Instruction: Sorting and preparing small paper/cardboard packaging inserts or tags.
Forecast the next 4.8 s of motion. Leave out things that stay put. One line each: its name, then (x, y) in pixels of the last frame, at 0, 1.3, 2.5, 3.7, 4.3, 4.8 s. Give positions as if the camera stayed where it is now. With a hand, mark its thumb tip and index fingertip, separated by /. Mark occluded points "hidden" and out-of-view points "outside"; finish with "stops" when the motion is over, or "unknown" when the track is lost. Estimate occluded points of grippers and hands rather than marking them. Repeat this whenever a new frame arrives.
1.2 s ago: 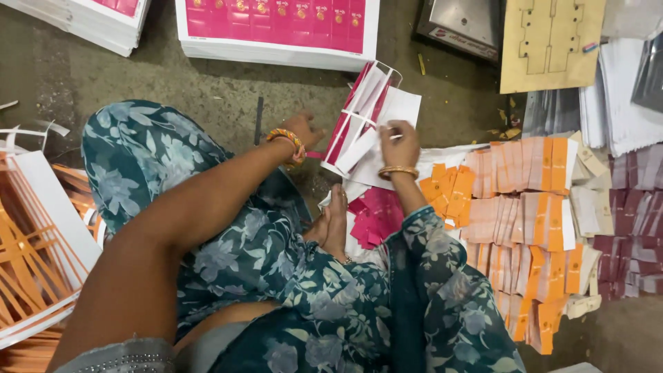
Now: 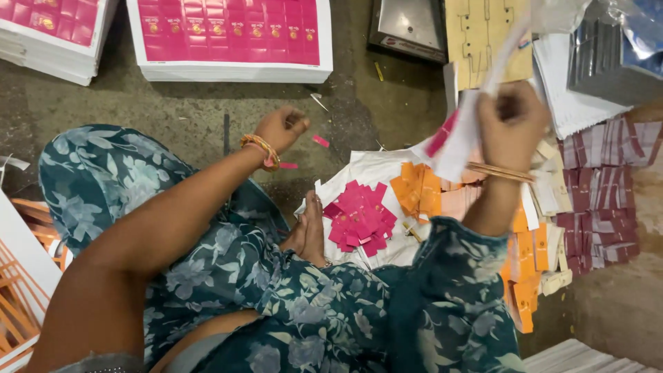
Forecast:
pink die-cut tag sheet: (466, 119) (333, 122) (329, 117) (317, 131) (322, 132) (317, 146)
small bunch of pink tags: hidden hidden hidden (369, 100) (309, 104) (316, 117)
left hand: (307, 124)/(302, 120) (290, 134)/(277, 132) (281, 114)/(274, 130) (267, 112)/(254, 113) (295, 129)/(280, 127) (276, 151)/(285, 143)
right hand: (481, 95)/(489, 98) (303, 129)/(302, 129) (298, 139)/(300, 135) (370, 104)/(373, 100) (319, 100)/(323, 99) (331, 104)/(334, 98)

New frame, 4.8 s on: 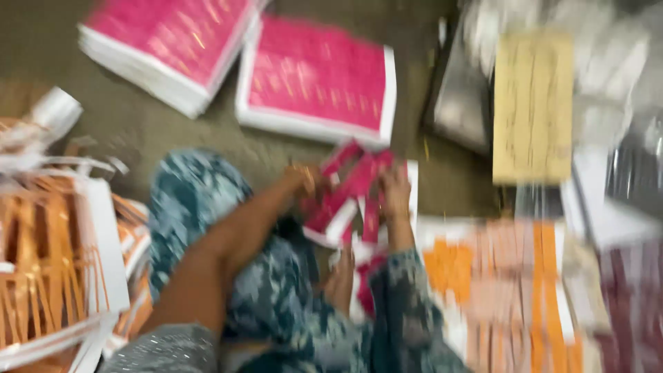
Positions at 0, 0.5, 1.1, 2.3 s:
pink die-cut tag sheet: (357, 199) (362, 171) (356, 179) (359, 182)
small bunch of pink tags: (365, 173) (347, 128) (397, 134) (356, 148)
left hand: (319, 195)/(328, 189) (323, 160)/(319, 156) (305, 171)/(306, 164) (333, 135)/(329, 147)
right hand: (381, 165)/(385, 159) (352, 122)/(352, 130) (405, 127)/(406, 133) (362, 149)/(365, 153)

